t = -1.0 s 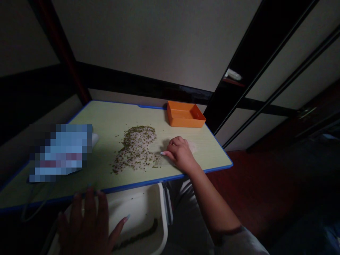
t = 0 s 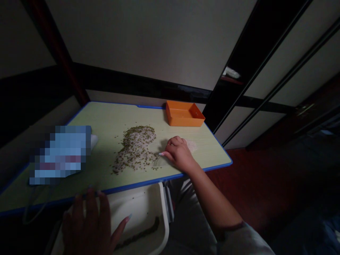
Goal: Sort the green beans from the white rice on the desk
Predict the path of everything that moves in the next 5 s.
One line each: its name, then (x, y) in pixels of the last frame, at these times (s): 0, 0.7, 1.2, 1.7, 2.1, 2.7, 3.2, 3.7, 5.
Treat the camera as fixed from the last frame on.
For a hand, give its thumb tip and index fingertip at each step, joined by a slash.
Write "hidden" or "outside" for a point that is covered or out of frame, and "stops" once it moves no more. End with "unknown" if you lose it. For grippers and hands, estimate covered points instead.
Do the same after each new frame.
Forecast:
clear plastic fork: (157, 159) (157, 160) (162, 153) (163, 160) (157, 163) (151, 168) (158, 161) (154, 160) (148, 167)
right hand: (160, 152)/(164, 154) (158, 154)/(163, 156) (165, 151)/(171, 157) (168, 157)/(172, 166) (163, 159)/(166, 168) (156, 164)/(161, 174) (163, 159)/(167, 168) (158, 159)/(162, 167) (153, 162)/(158, 170)

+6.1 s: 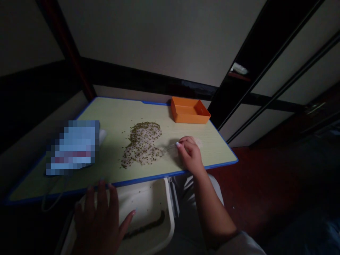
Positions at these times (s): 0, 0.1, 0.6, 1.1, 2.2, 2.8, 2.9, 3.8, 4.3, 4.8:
clear plastic fork: (172, 146) (180, 141) (173, 143) (166, 138) (161, 139) (154, 145) (152, 147) (176, 154) (166, 160) (161, 164)
right hand: (177, 143)/(179, 154) (188, 138)/(185, 150) (180, 141)/(180, 148) (169, 137)/(172, 140) (164, 138)/(167, 142) (157, 144)/(161, 148) (156, 145)/(161, 149) (181, 152)/(183, 159) (170, 159)/(174, 165) (166, 162)/(171, 169)

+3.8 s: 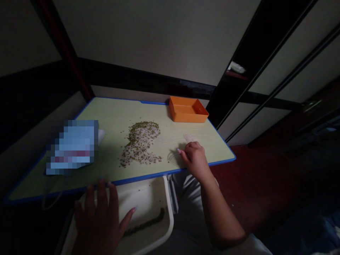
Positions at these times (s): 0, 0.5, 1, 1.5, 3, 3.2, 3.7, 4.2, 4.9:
clear plastic fork: (175, 153) (165, 159) (159, 163) (144, 158) (170, 151) (168, 149) stops
right hand: (180, 151)/(182, 157) (169, 158)/(173, 164) (165, 161)/(170, 168) (147, 155)/(154, 160) (176, 149)/(179, 155) (175, 147)/(177, 155) (173, 147)/(175, 156) stops

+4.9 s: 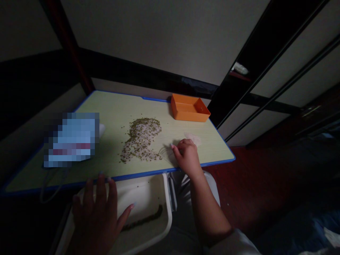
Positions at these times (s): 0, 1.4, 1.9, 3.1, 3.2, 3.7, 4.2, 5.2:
clear plastic fork: (167, 147) (166, 145) (163, 147) (161, 143) (163, 141) (159, 141) (166, 140) (164, 139)
right hand: (172, 146)/(174, 154) (171, 144)/(172, 152) (167, 145)/(170, 153) (166, 141)/(169, 148) (168, 141)/(170, 148) (163, 141)/(165, 147) (171, 140)/(171, 146) (169, 140)/(170, 146)

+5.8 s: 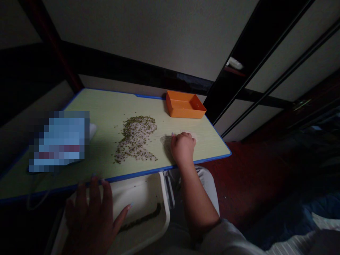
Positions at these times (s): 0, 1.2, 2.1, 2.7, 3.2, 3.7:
clear plastic fork: (167, 137) (164, 132) (166, 128) (180, 128) (187, 126) (183, 132)
right hand: (174, 136)/(174, 141) (168, 131)/(171, 136) (172, 127)/(173, 131) (186, 127)/(186, 131) (196, 124)/(195, 130) (189, 131)/(189, 137)

